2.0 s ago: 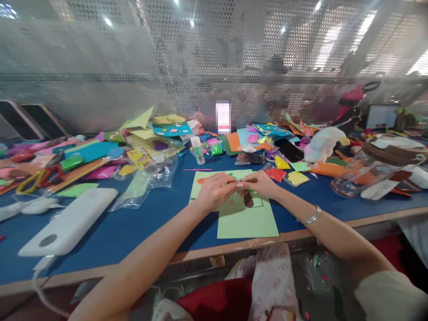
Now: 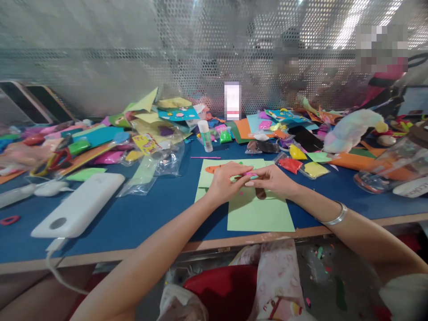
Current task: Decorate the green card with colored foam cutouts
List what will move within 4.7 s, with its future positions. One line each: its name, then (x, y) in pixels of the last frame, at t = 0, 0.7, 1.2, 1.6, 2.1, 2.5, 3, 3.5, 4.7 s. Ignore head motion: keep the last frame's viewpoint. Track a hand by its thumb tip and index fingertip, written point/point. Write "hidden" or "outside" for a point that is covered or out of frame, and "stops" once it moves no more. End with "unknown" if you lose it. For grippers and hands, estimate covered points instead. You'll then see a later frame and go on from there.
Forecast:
left hand: (252, 176)/(252, 166) (253, 178)/(255, 171) (250, 172)/(254, 170) (250, 175)/(253, 166) (249, 176)/(251, 174) (250, 177)/(254, 171) (251, 179)/(252, 173) (249, 178)/(255, 175) (250, 177)/(252, 167)
right hand: (250, 185)/(240, 177) (255, 168)/(243, 175) (249, 180)/(242, 182) (252, 175)/(241, 177) (252, 173)/(246, 175) (253, 173)/(255, 173) (249, 178)/(241, 181) (254, 171)/(244, 181) (252, 169)/(247, 172)

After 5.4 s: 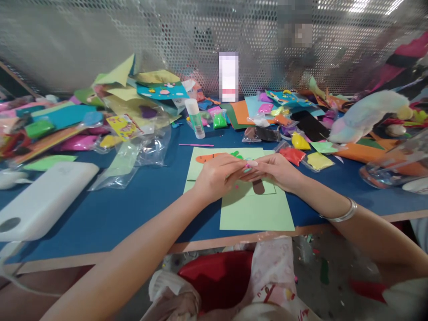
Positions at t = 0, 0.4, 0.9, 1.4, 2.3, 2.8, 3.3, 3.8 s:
small piece of pink foam clay: (249, 165) (249, 164) (250, 165) (260, 155) (259, 157) (259, 158) (257, 162) (244, 177)
left hand: (245, 171)/(251, 167) (246, 171)/(249, 165) (245, 172)/(250, 164) (235, 186)/(232, 182) (231, 189)/(237, 187) (233, 188)/(236, 187) (232, 184)/(234, 182) (242, 184)/(244, 180)
right hand: (250, 165)/(242, 170) (250, 168)/(243, 167) (247, 167)/(242, 173) (253, 156)/(250, 164) (253, 160)/(250, 168) (251, 162)/(249, 171) (251, 166)/(249, 174) (243, 180)/(238, 189)

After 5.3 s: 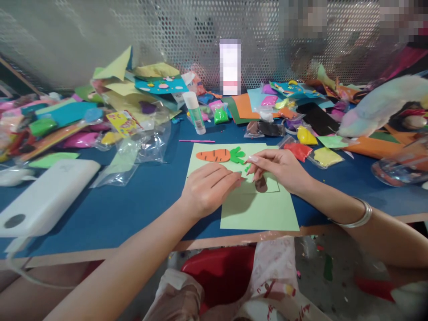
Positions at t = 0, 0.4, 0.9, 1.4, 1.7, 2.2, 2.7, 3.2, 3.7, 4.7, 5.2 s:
left hand: (238, 181)/(241, 178) (236, 182)/(246, 177) (237, 182)/(242, 179) (237, 181)/(242, 179) (234, 180)/(244, 174) (239, 177)/(239, 175) (252, 182)/(247, 180) (249, 183)/(249, 180) (251, 181)/(251, 173) (251, 184)/(251, 173) (250, 183)/(251, 177)
right hand: (252, 159)/(249, 167) (251, 165)/(250, 168) (251, 161)/(247, 159) (252, 161)/(245, 156) (253, 158)/(246, 155) (252, 160)/(243, 158) (250, 182)/(246, 192) (250, 184)/(252, 192) (249, 178)/(247, 180) (248, 181)/(246, 182) (252, 177)/(261, 187)

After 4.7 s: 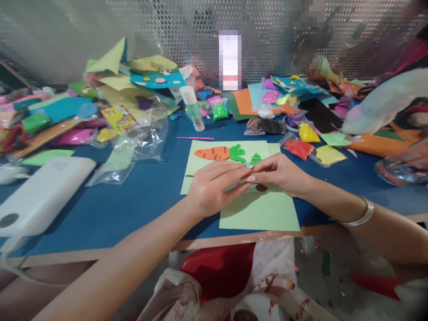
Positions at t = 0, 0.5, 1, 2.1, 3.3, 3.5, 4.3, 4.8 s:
small piece of pink foam clay: (251, 174) (251, 178) hidden (247, 175) (246, 181) (246, 179) (252, 164) (252, 165)
left hand: (251, 184)/(252, 173) (250, 183)/(252, 176) (246, 178)/(245, 166) (245, 177)/(247, 171) (246, 178)/(248, 172) (247, 179)/(251, 171) (237, 181)/(245, 166) (235, 184)/(248, 167)
right hand: (249, 181)/(246, 181) (252, 176)/(262, 187) (252, 166)/(247, 170) (249, 179)/(247, 182) (247, 184)/(247, 185) (248, 180)/(247, 181) (257, 154)/(250, 165) (254, 172)/(247, 167)

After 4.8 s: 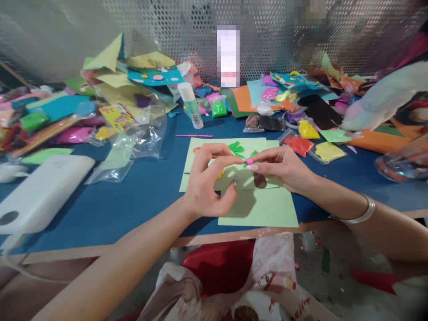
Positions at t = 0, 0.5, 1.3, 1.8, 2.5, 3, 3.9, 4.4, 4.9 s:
left hand: (233, 181)/(245, 163) (232, 183)/(244, 165) (229, 184)/(243, 165) (232, 185)/(246, 166) (245, 176)/(242, 159) (242, 170)/(241, 155) (237, 169)/(244, 164) (237, 174)/(246, 169) (240, 175)/(247, 171)
right hand: (252, 168)/(245, 164) (255, 166)/(247, 165) (249, 160)/(248, 168) (248, 159)/(250, 168) (253, 150)/(245, 167) (254, 148)/(239, 168) (255, 147)/(247, 163) (254, 150)/(249, 163) (253, 151)/(251, 164)

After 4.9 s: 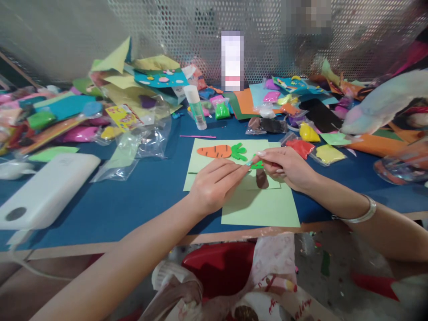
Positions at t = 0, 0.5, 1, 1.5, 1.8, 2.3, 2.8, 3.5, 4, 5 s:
left hand: (244, 175)/(251, 172) (248, 178)/(249, 177) (247, 175)/(247, 173) (254, 175)/(262, 175) (274, 182)/(275, 183) (271, 195)/(277, 185) (250, 193)/(280, 184) (276, 202)/(275, 184) (272, 198)/(279, 191) (274, 212)/(284, 214)
right hand: (257, 152)/(255, 164) (253, 160)/(253, 169) (262, 182)/(280, 186) (262, 179)/(268, 186) (260, 185)/(268, 189) (261, 188)/(271, 193) (259, 184)/(266, 191) (260, 195)/(262, 198) (260, 201)/(265, 202) (259, 210)/(273, 208)

